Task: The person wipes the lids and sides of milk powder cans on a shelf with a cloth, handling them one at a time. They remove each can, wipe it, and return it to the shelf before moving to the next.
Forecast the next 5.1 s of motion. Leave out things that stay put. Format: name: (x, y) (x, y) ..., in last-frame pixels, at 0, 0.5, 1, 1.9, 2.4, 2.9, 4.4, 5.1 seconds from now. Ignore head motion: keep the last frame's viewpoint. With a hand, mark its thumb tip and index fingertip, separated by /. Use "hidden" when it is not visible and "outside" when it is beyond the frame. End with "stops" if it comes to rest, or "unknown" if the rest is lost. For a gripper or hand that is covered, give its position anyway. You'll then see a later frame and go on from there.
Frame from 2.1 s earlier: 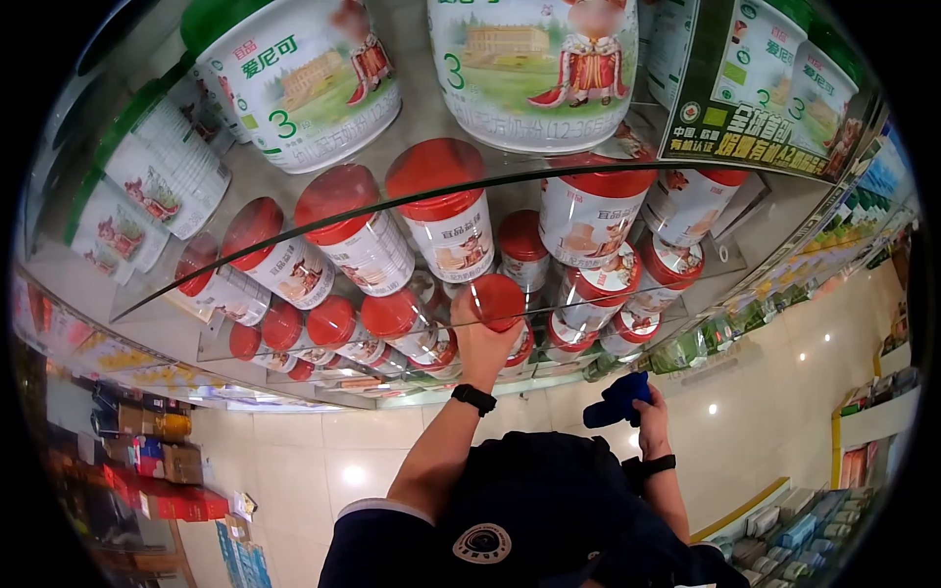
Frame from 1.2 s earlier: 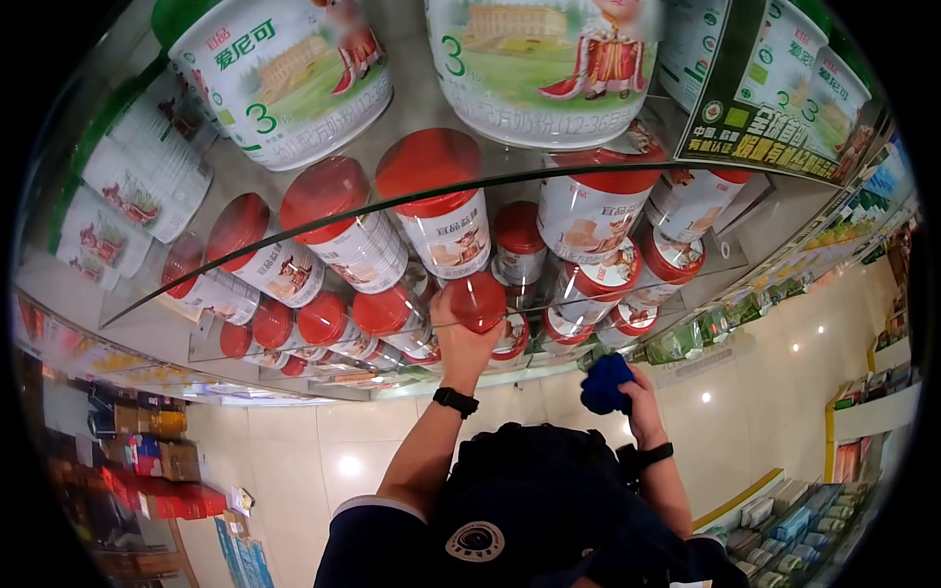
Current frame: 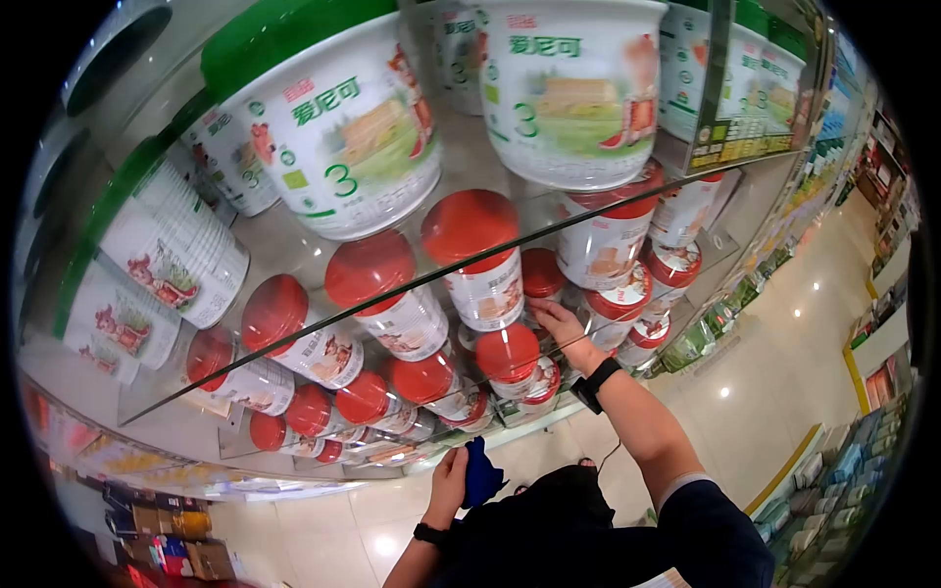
blue cloth: (479, 473) (456, 496) (460, 500) (480, 479) (477, 486) (473, 481) (477, 449) (555, 442)
left hand: (461, 447)/(471, 448) (440, 477)/(450, 479) (443, 481)/(454, 481) (463, 459)/(472, 464) (457, 465)/(469, 470) (451, 458)/(465, 462) (467, 436)/(467, 426) (452, 379)/(406, 352)
right hand: (536, 314)/(531, 299) (504, 301)/(494, 306) unknown

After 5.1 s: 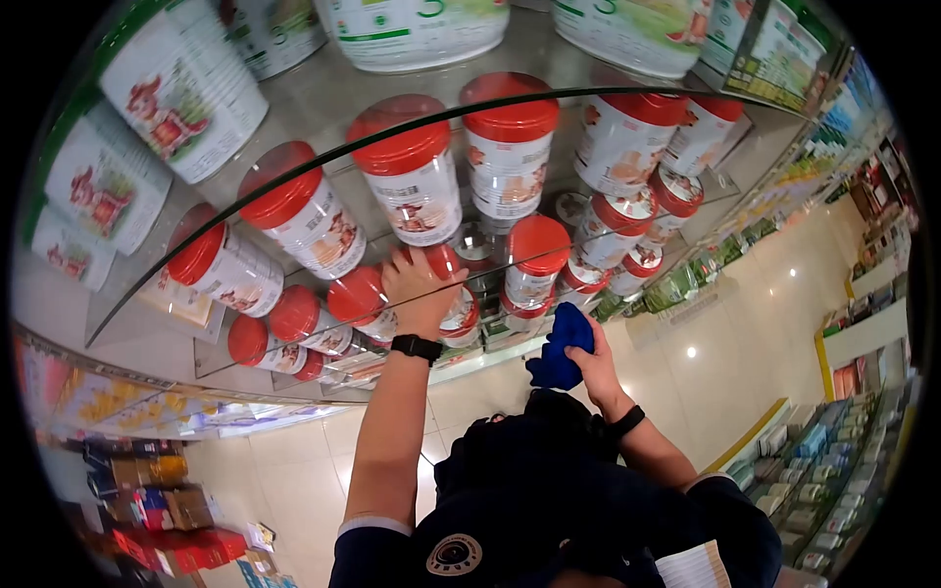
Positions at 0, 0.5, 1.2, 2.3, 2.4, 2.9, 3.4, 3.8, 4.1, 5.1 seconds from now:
blue cloth: (562, 348) (598, 353) (604, 357) (603, 330) (613, 326) (651, 304) (663, 304) (666, 303) (671, 301) (604, 298)
small milk powder can with plain red lid: (443, 285) (465, 273) (458, 276) (448, 279) stops
left hand: (457, 275)/(411, 243) (483, 275)/(448, 224) (470, 292)/(451, 221) (561, 276)/(563, 232) (561, 270)/(555, 226) (533, 232)/(528, 229) (555, 269)/(534, 212) (552, 264)/(534, 206) (553, 267)/(536, 205) (577, 325)/(560, 322)
right hand: (567, 350)/(576, 314) (598, 356)/(607, 322) (607, 358)/(616, 326) (611, 314)/(605, 289) (619, 310)/(611, 285) (660, 296)/(654, 269) (669, 297)/(662, 272) (672, 298)/(666, 273) (676, 297)/(671, 273) (638, 290)/(611, 274)

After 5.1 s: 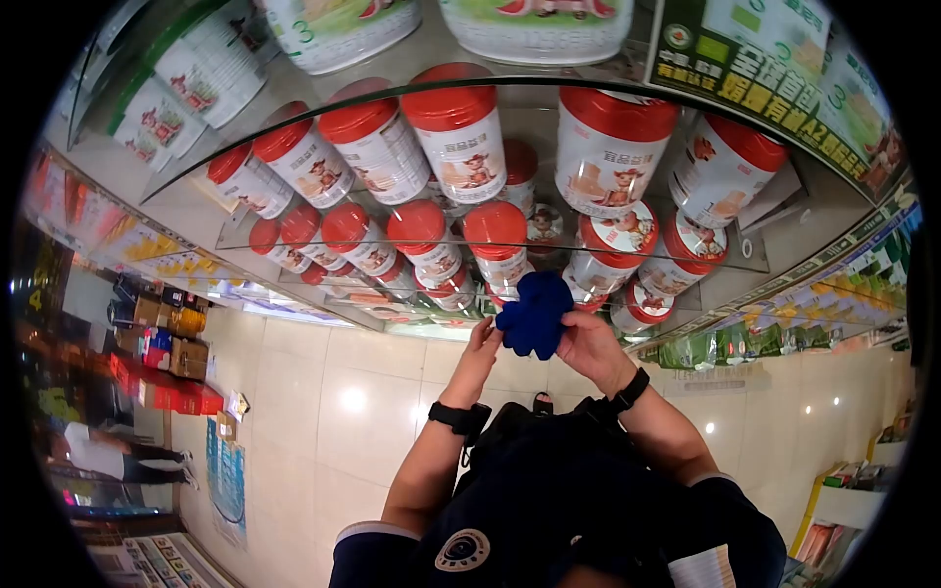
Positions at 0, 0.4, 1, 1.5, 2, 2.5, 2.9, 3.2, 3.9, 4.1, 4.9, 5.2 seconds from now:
blue cloth: (535, 313) (507, 324) (457, 349) (482, 365) (633, 338) (635, 304) (630, 328) (651, 327) (642, 221) (599, 234) (645, 340) (640, 311)
large milk powder can with red cartoon cow lid: (607, 248) (607, 248) (607, 248) (607, 248) (607, 248) (609, 241) (595, 264) (595, 265) (594, 264) (602, 271) (599, 265) (595, 265)
left hand: (497, 326)/(496, 318) (466, 360)/(477, 358) (379, 342)/(383, 339) (486, 352)/(481, 329) (592, 310)/(576, 268) (628, 268)/(598, 214) (620, 297)/(573, 227) (608, 290)/(558, 242) (612, 300)/(562, 238) (610, 298)/(566, 244) (612, 300)/(560, 238) (608, 300)/(566, 227)
right hand: (564, 319)/(545, 292) (546, 314)/(531, 292) (520, 336)/(510, 301) (481, 350)/(473, 336) (640, 338)/(636, 312) (639, 269)/(649, 224) (636, 306)/(642, 252) (668, 313)/(656, 286) (606, 256)/(597, 221) (589, 276)/(570, 245) (659, 330)/(656, 303) (649, 298)/(648, 270)

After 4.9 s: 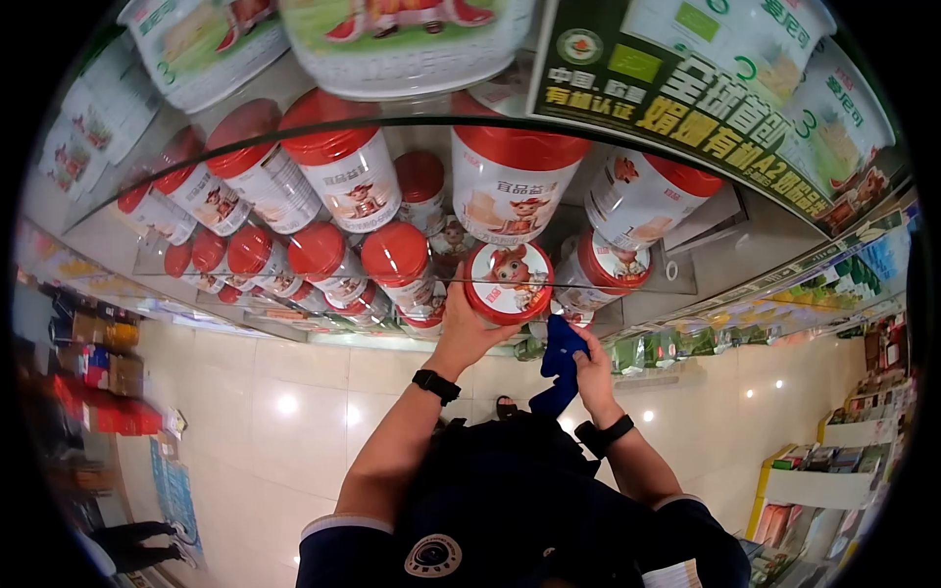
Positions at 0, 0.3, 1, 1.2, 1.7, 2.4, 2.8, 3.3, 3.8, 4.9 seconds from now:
blue cloth: (559, 363) (551, 335) (557, 341) (551, 372) (472, 442) (432, 470) (505, 344) (482, 249) hidden (523, 291)
large milk powder can with red cartoon cow lid: (507, 287) (505, 286) (510, 291) (498, 334) (404, 411) (364, 456) (366, 463) (359, 472) (349, 474) (379, 458)
left hand: (518, 328)/(462, 263) (513, 329)/(467, 253) (506, 341)/(462, 270) (494, 398)/(441, 318) (367, 482)/(338, 370) (276, 432)/(326, 414) (264, 434)/(333, 417) (261, 458)/(313, 434) (244, 455)/(294, 429) (274, 436)/(342, 412)
right hand: (574, 353)/(570, 326) (562, 321)/(561, 292) (539, 291)/(532, 272) (532, 332)/(522, 317) (491, 422)/(441, 388) (458, 463)/(403, 432) (511, 331)/(502, 299) (463, 287)/(461, 262) (508, 240)/(514, 228) (532, 274)/(538, 247)

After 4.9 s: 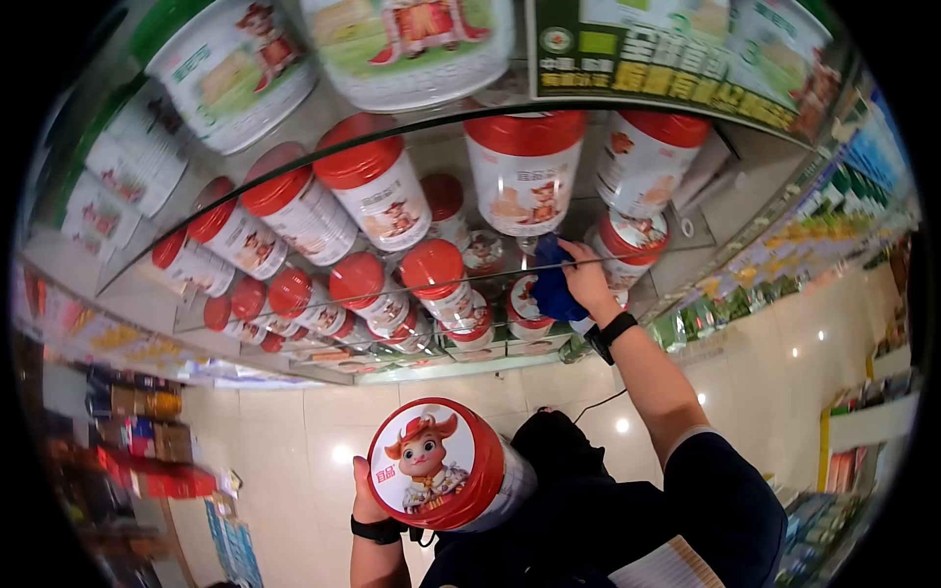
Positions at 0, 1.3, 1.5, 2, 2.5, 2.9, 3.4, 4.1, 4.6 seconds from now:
blue cloth: (557, 282) (570, 299) (595, 308) (569, 384) (528, 438) (536, 429) (548, 426) (601, 397) (605, 354)
large milk powder can with red cartoon cow lid: (448, 466) (466, 460) (468, 461) (466, 459) (462, 465) (468, 452) (475, 438) (543, 357) (553, 309)
left hand: (342, 455)/(406, 425) (337, 448)/(406, 412) (335, 446)/(407, 411) (352, 443)/(414, 412) (474, 527)/(393, 447) (494, 518)/(387, 440) (500, 502)/(395, 426) (566, 400)/(504, 329) (568, 354)/(513, 287)
right hand: (562, 264)/(562, 239) (583, 331)/(559, 320) (612, 342)/(592, 331) (609, 386)/(586, 394) (534, 476)/(477, 412) (535, 475)/(487, 397) (546, 471)/(493, 388) (581, 392)/(564, 327) (585, 345)/(577, 292)

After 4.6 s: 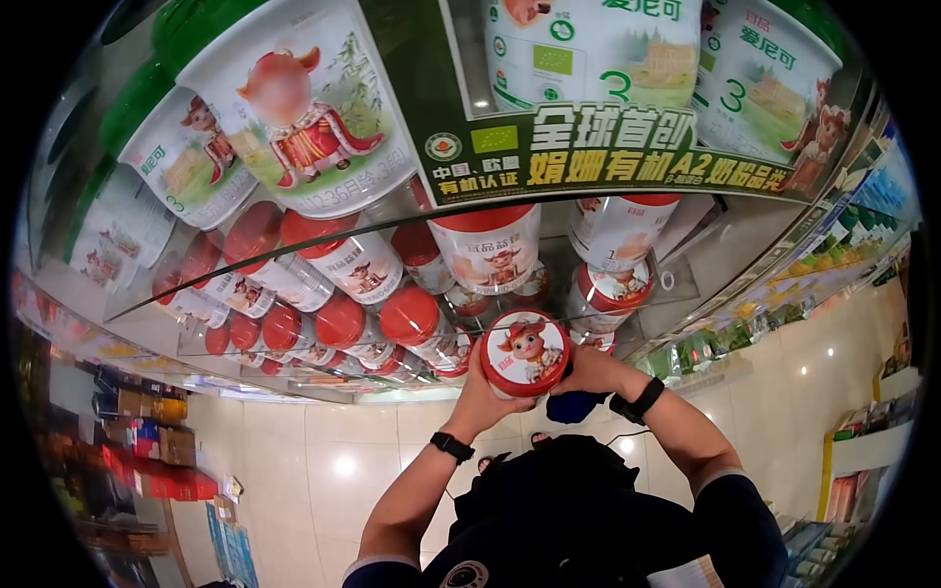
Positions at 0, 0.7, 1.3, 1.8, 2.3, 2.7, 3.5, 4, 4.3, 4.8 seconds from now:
blue cloth: (575, 403) (556, 355) (573, 386) (627, 355) (621, 343) (656, 401) (639, 429) (465, 499) (543, 452) (565, 308)
large milk powder can with red cartoon cow lid: (525, 357) (510, 313) stops
large milk powder can with red cartoon cow lid: (607, 295) (607, 295) (607, 295) (607, 298) (607, 295) (617, 337) (524, 489) (489, 527) (465, 502) (445, 482)
left hand: (533, 404)/(484, 337) (515, 345)/(468, 284) (511, 375)/(479, 345) (598, 349)/(576, 310) (613, 324)/(573, 264) (629, 379)/(587, 312) (464, 514)/(494, 447) (436, 548)/(468, 464) (431, 527)/(449, 456) (392, 501)/(418, 446)
right hand: (554, 394)/(551, 340) (535, 336)/(536, 280) (574, 358)/(575, 346) (631, 322)/(657, 282) (626, 311)/(640, 276) (652, 372)/(651, 326) (660, 401)/(630, 386) (444, 503)/(407, 488) (519, 438)/(502, 407) (543, 339)/(548, 315)

